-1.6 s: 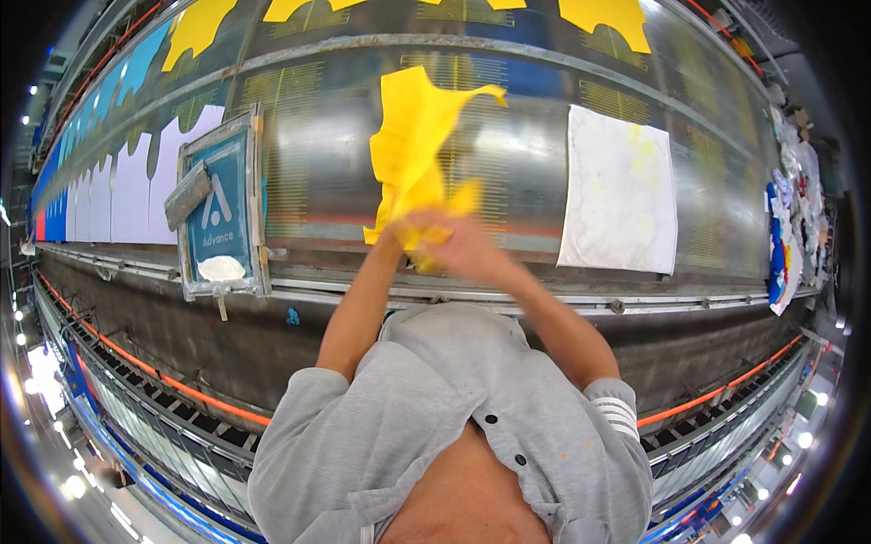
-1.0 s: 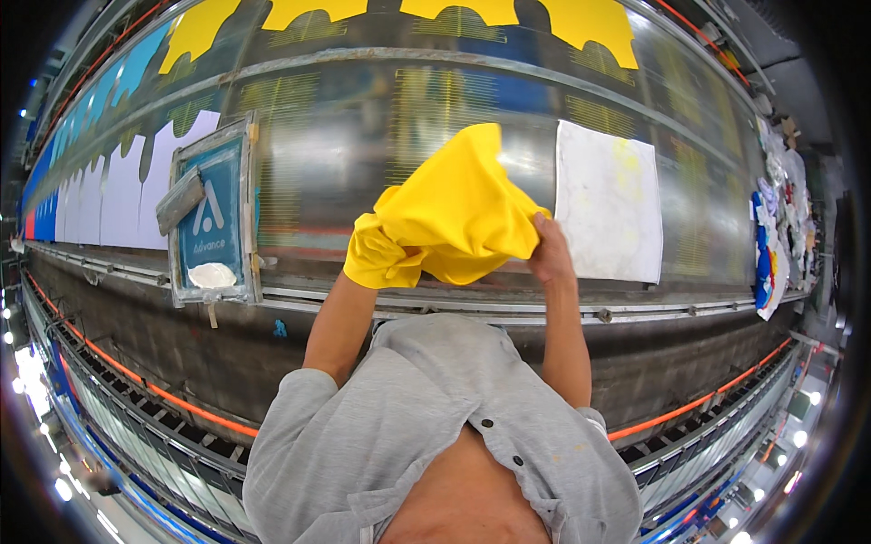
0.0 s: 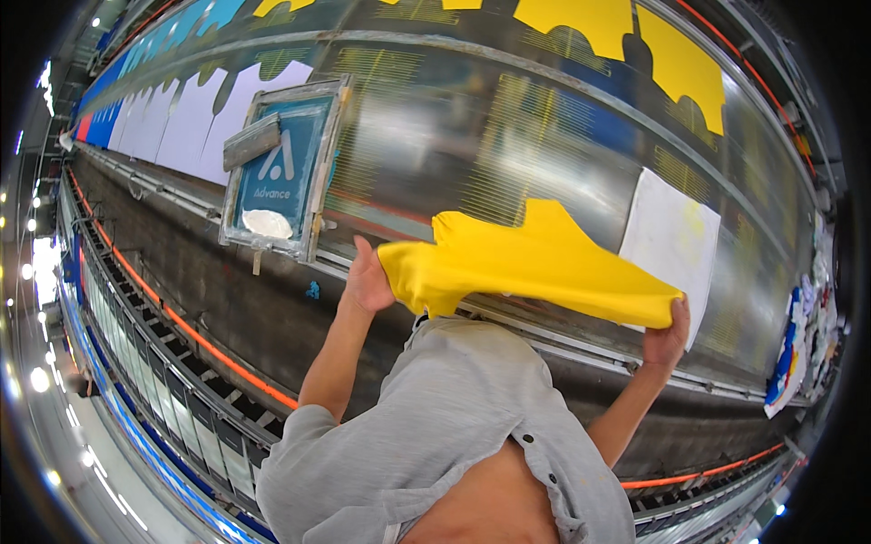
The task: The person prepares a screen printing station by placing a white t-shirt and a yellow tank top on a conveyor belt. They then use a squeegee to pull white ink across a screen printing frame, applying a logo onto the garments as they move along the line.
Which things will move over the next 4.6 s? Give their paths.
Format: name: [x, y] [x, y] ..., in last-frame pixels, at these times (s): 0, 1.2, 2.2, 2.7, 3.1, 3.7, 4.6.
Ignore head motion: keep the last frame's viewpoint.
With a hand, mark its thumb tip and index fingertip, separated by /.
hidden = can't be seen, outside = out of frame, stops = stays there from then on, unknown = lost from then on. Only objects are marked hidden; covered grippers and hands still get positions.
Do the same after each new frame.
yellow tank top panel: [524, 265] [557, 111] [534, 184] [530, 195] [527, 199] [525, 201] [518, 206]
left hand: [384, 236]/[423, 240] [439, 69]/[437, 52] [426, 184]/[418, 160] [421, 202]/[414, 177] [420, 210]/[413, 185] [418, 218]/[411, 194] [419, 227]/[411, 203]
right hand: [675, 303]/[672, 291] [688, 169]/[693, 160] [630, 254]/[639, 243] [619, 271]/[629, 260] [613, 277]/[623, 267] [606, 286]/[616, 275] [591, 291]/[602, 280]

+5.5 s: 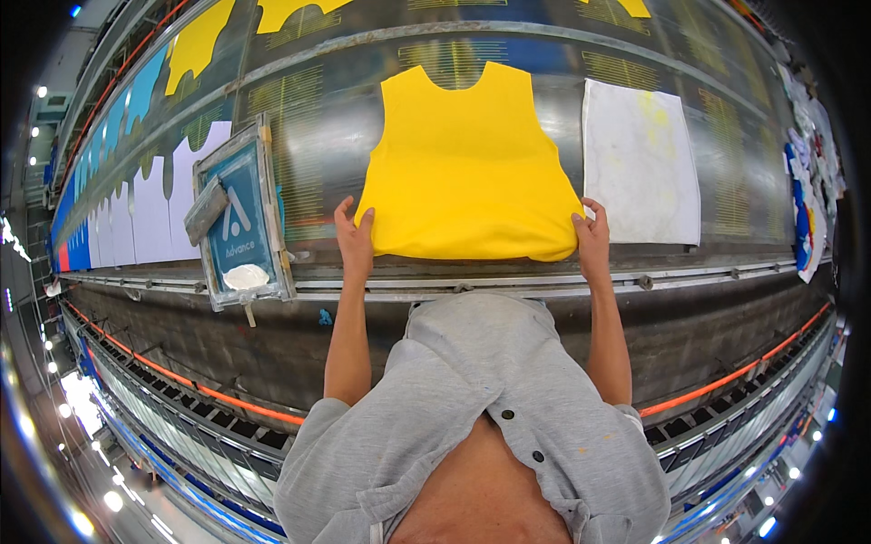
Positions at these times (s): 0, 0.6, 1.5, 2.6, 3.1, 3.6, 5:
left hand: [370, 212]/[360, 202] [392, 253]/[384, 235] [415, 255]/[409, 252] [375, 167]/[370, 168] [377, 165]/[372, 168] [489, 226]/[483, 189] [369, 173]/[369, 173]
right hand: [576, 217]/[578, 207] [559, 249]/[560, 247] [555, 235]/[562, 239] [562, 154]/[566, 157] [565, 152]/[569, 155] [496, 198]/[499, 171] [471, 134]/[475, 105]

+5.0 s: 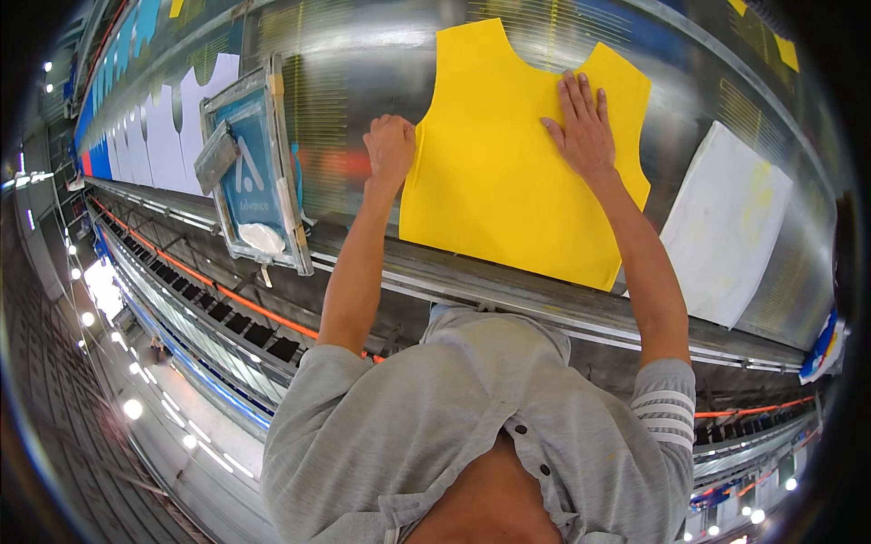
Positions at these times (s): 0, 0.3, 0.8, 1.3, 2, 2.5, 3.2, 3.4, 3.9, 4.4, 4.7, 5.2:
yellow tank top panel: [521, 160] [521, 157] [522, 156] [520, 156] [581, 216] stops
teal screen printing frame: [256, 169] [256, 169] [256, 169] [256, 169] [256, 169] [256, 169] [256, 169] [256, 169] [266, 175] [561, 195] [721, 262] [721, 239]
gray squeegee: [215, 156] [215, 156] [215, 156] [215, 156] [215, 156] [215, 156] [215, 156] [215, 156] [206, 146] [248, 270] [559, 241] [637, 246]
left hand: [408, 129]/[408, 128] [411, 128]/[411, 125] [415, 132]/[414, 131] [413, 146]/[405, 130] [402, 124]/[392, 107] [566, 187]/[559, 139] [253, 184]/[262, 182] [230, 156]/[241, 152] [205, 152]/[208, 146] [208, 293]/[216, 197] [522, 223]/[551, 193] [623, 234]/[633, 221]

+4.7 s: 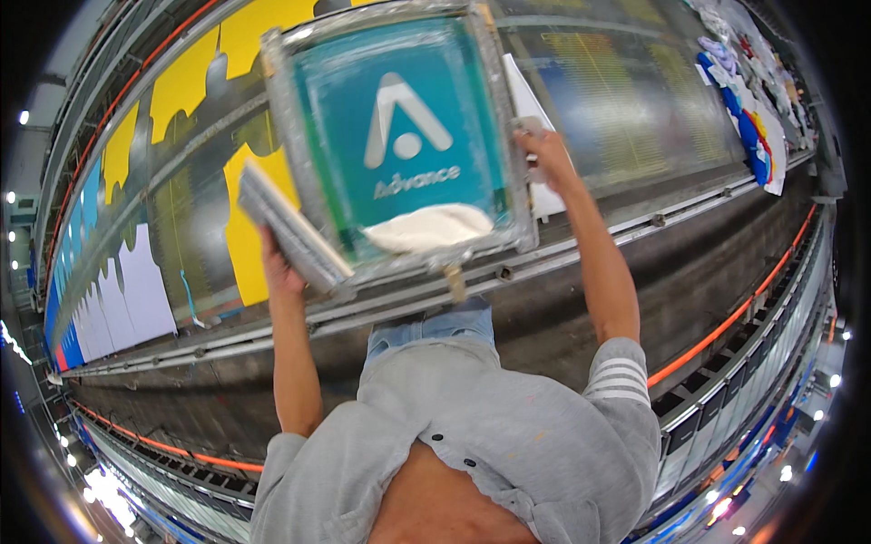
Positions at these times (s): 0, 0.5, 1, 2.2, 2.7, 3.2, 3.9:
teal screen printing frame: [401, 140] [482, 151] [463, 160] [464, 162] [458, 167] [463, 168] [462, 160]
gray squeegee: [293, 228] [412, 216] [362, 260] [481, 212] [479, 217] [457, 159] [471, 189]
left hand: [259, 227]/[281, 208] [383, 212]/[403, 204] [371, 275]/[354, 259] [472, 212]/[472, 206] [470, 214]/[470, 206] [442, 161]/[447, 150] [472, 196]/[476, 181]
right hand: [517, 135]/[514, 134] [564, 138]/[564, 140] [537, 145]/[547, 140] [542, 137]/[539, 133] stops

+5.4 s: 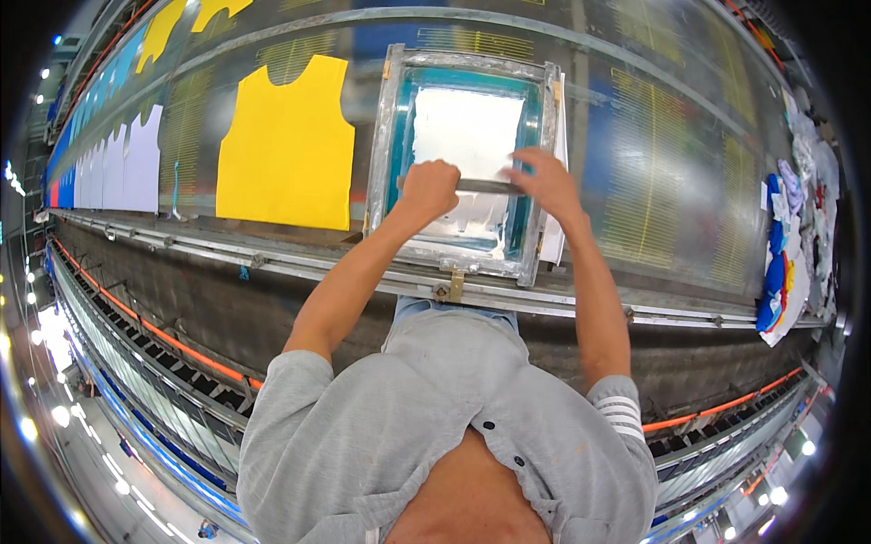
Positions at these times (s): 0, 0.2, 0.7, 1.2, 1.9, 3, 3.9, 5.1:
teal screen printing frame: [465, 160] [465, 160] [465, 160] [465, 160] [462, 161] [467, 162] [302, 151] [294, 152]
gray squeegee: [463, 186] [480, 125] [475, 115] [459, 227] [465, 226] [448, 250] [281, 218] [299, 102]
left hand: [443, 189]/[448, 185] [453, 125]/[456, 122] [441, 111]/[447, 110] [431, 227]/[435, 219] [444, 226]/[448, 215] [435, 258]/[447, 240] [272, 220]/[276, 215] [275, 108]/[285, 104]
right hand: [518, 164]/[521, 157] [508, 132]/[507, 130] [503, 122]/[503, 116] [491, 232]/[489, 230] [556, 172]/[573, 166] [568, 176]/[569, 176] [374, 151]/[380, 155] [318, 104]/[320, 98]

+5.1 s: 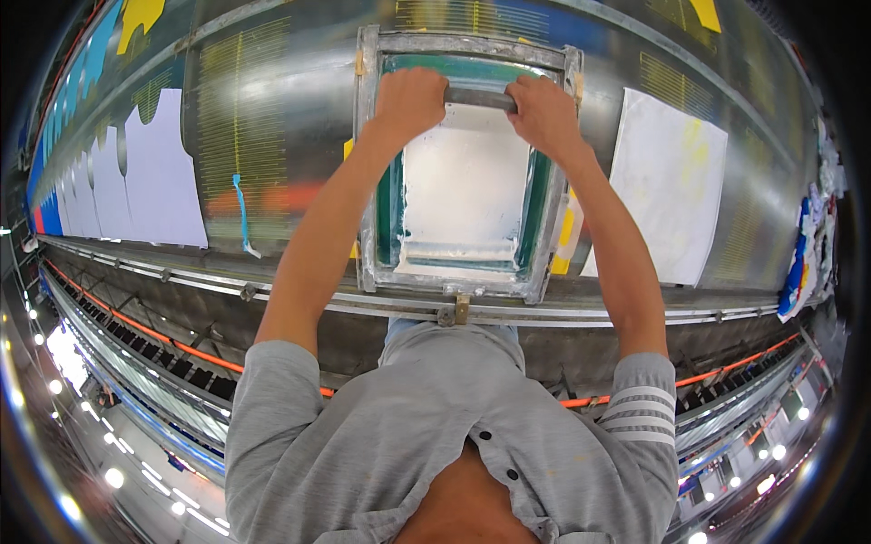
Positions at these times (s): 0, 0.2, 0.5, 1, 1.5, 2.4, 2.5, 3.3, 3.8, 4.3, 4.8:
teal screen printing frame: [465, 166] [465, 166] [465, 166] [465, 166] [464, 161] [464, 162] [445, 160] [193, 170] [197, 170] [175, 178] [175, 178]
gray squeegee: [476, 98] [469, 154] [460, 241] [454, 265] [456, 182] [449, 275] [424, 266] [192, 237] [191, 237] [187, 218] [177, 127]
left hand: [430, 99]/[439, 92] [424, 154]/[438, 144] [422, 241]/[430, 234] [448, 270]/[453, 256] [437, 179]/[437, 162] [440, 285]/[445, 268] [418, 277]/[421, 263] [185, 243]/[188, 231] [185, 236]/[187, 234] [177, 223]/[181, 217] [164, 132]/[172, 124]
right hand: [515, 110]/[517, 101] [507, 163]/[509, 155] [497, 248]/[496, 242] [532, 227]/[556, 197] [575, 189]/[569, 188] [595, 184]/[595, 178] [585, 183]/[585, 185] [234, 159]/[244, 159] [246, 156]/[258, 157] [178, 193]/[187, 184] [184, 124]/[187, 119]

